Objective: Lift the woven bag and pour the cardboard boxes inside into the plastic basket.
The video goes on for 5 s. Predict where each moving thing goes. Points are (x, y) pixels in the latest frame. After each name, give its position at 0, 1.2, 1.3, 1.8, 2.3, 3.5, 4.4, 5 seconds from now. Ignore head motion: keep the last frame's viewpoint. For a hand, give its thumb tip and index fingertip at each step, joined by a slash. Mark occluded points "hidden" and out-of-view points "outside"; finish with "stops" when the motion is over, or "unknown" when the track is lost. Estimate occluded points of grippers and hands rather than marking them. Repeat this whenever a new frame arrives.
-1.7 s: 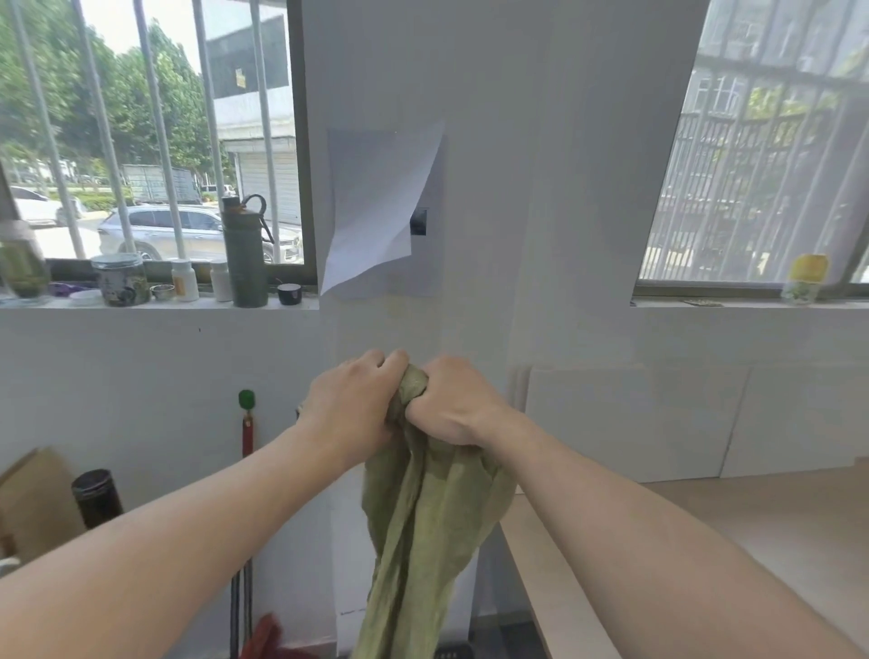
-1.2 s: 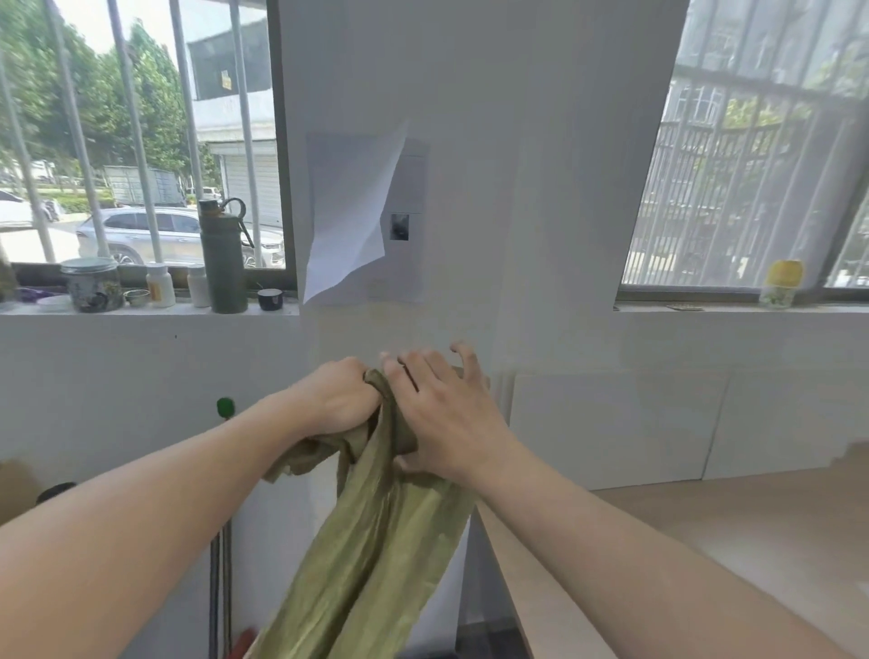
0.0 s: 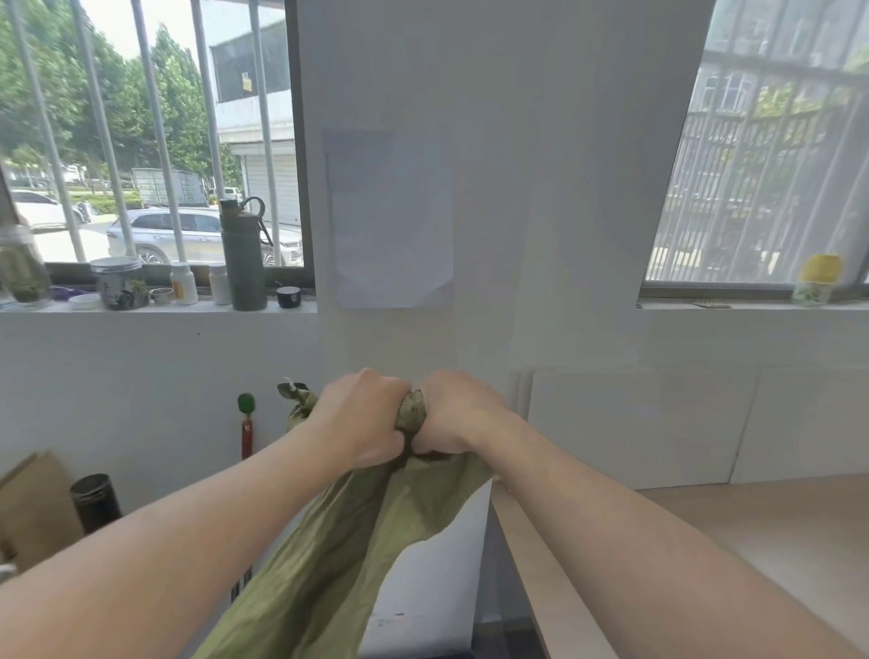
green woven bag: (369, 514) (393, 507) (383, 517) (385, 521) (401, 523) (398, 523) (364, 523) (413, 529)
left hand: (388, 427)/(392, 416) (397, 428)/(388, 394) (395, 427)/(387, 398) (403, 427)/(388, 428) (424, 468)/(404, 395) (415, 444)/(399, 427) (400, 397)/(390, 395) (448, 462)/(421, 387)
right hand: (422, 444)/(427, 428) (438, 421)/(441, 419) (440, 426)/(442, 421) (455, 452)/(448, 365) (460, 409)/(452, 417) (475, 406)/(455, 397) (427, 440)/(441, 326) (496, 387)/(478, 391)

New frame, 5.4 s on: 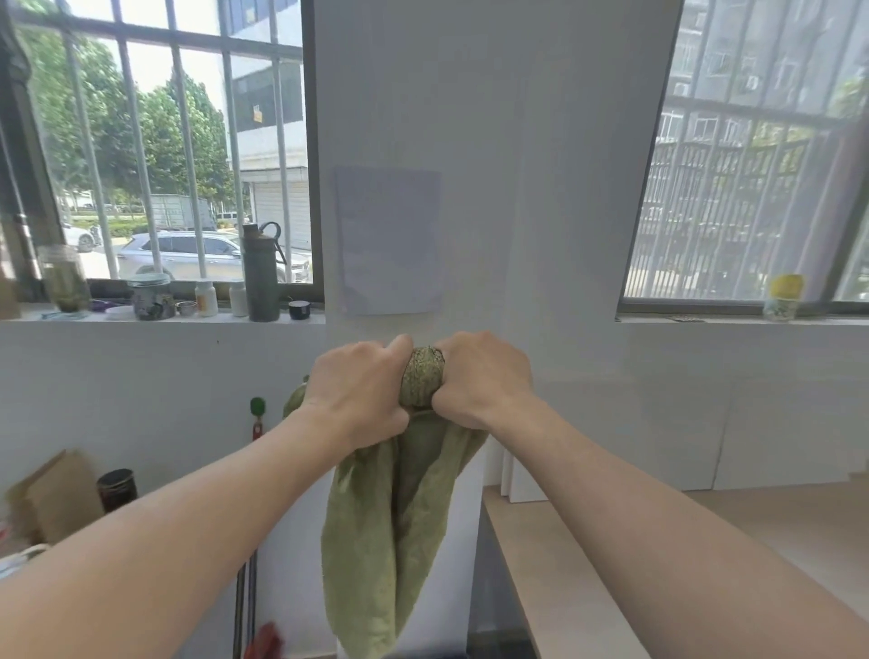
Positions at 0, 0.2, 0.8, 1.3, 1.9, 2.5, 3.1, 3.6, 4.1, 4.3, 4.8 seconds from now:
green woven bag: (405, 469) (388, 474) (416, 477) (414, 484) (417, 480) (399, 474) (377, 486) (380, 472) (410, 465) (413, 457) (388, 455)
left hand: (396, 396)/(393, 366) (401, 387)/(391, 374) (424, 435)/(412, 411) (395, 435)/(402, 388) (415, 404)/(406, 400) (411, 435)/(404, 371) (385, 414)/(381, 405) (426, 449)/(415, 424) (391, 427)/(411, 391) (400, 424)/(413, 392) (406, 424)/(399, 417)
right hand: (452, 391)/(446, 378) (429, 389)/(432, 331) (463, 398)/(452, 386) (453, 417)/(451, 413) (447, 426)/(442, 351) (444, 404)/(443, 399) (417, 448)/(413, 357) (454, 401)/(439, 395) (443, 430)/(446, 424) (448, 431)/(440, 408) (462, 397)/(443, 366)

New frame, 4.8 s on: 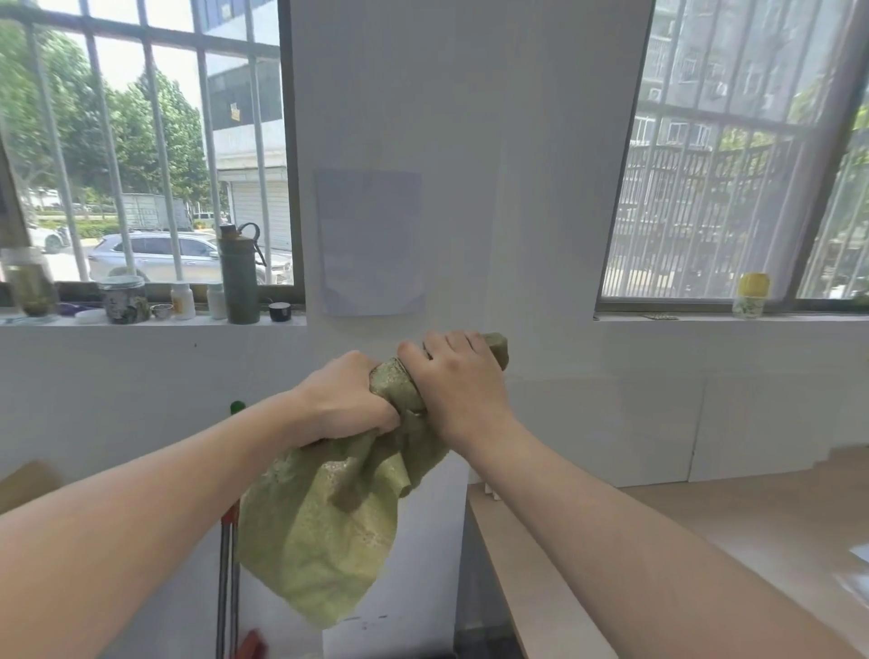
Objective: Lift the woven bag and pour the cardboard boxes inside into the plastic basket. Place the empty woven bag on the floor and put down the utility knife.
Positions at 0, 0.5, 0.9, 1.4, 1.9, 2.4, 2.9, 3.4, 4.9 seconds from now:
green woven bag: (369, 455) (398, 436) (398, 430) (395, 407) (387, 419) (362, 434) (329, 437) (342, 511) outside
left hand: (386, 424)/(379, 417) (379, 463)/(395, 368) (337, 437)/(369, 393) (398, 419)/(393, 394) (367, 423)/(376, 386) (360, 437)/(351, 430) (324, 429)/(323, 409) (350, 554)/(366, 445) outside
right hand: (443, 397)/(423, 366) (430, 397)/(429, 402) (419, 447)/(416, 417) (437, 397)/(426, 366) (401, 434)/(409, 411) (412, 425)/(396, 397) (351, 450)/(358, 422) (352, 543)/(375, 536) outside

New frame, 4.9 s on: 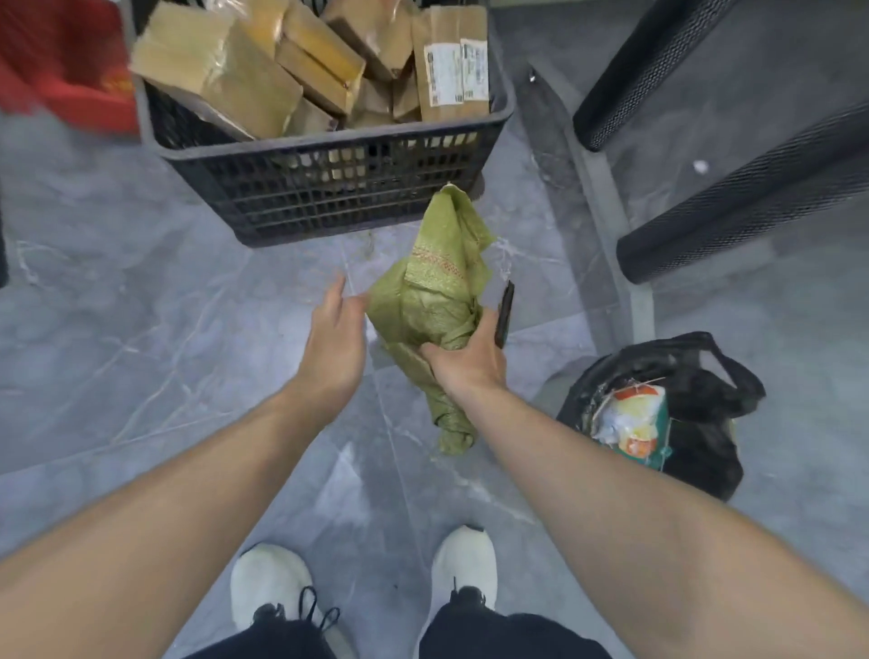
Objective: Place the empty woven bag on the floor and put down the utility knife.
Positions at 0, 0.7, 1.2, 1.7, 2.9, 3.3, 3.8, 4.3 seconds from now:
green woven bag: (434, 302) (433, 323) (439, 328) stops
green and black utility knife: (504, 317) (504, 317) (500, 317) (507, 321) (588, 174) hidden hidden hidden
left hand: (362, 294)/(349, 269) (406, 319)/(392, 296) (407, 309)/(399, 289) (387, 309)/(379, 291) outside unknown
right hand: (427, 344)/(474, 314) (418, 349)/(456, 341) (507, 308)/(523, 315) (495, 328)/(518, 337) (577, 216)/(573, 185) unknown

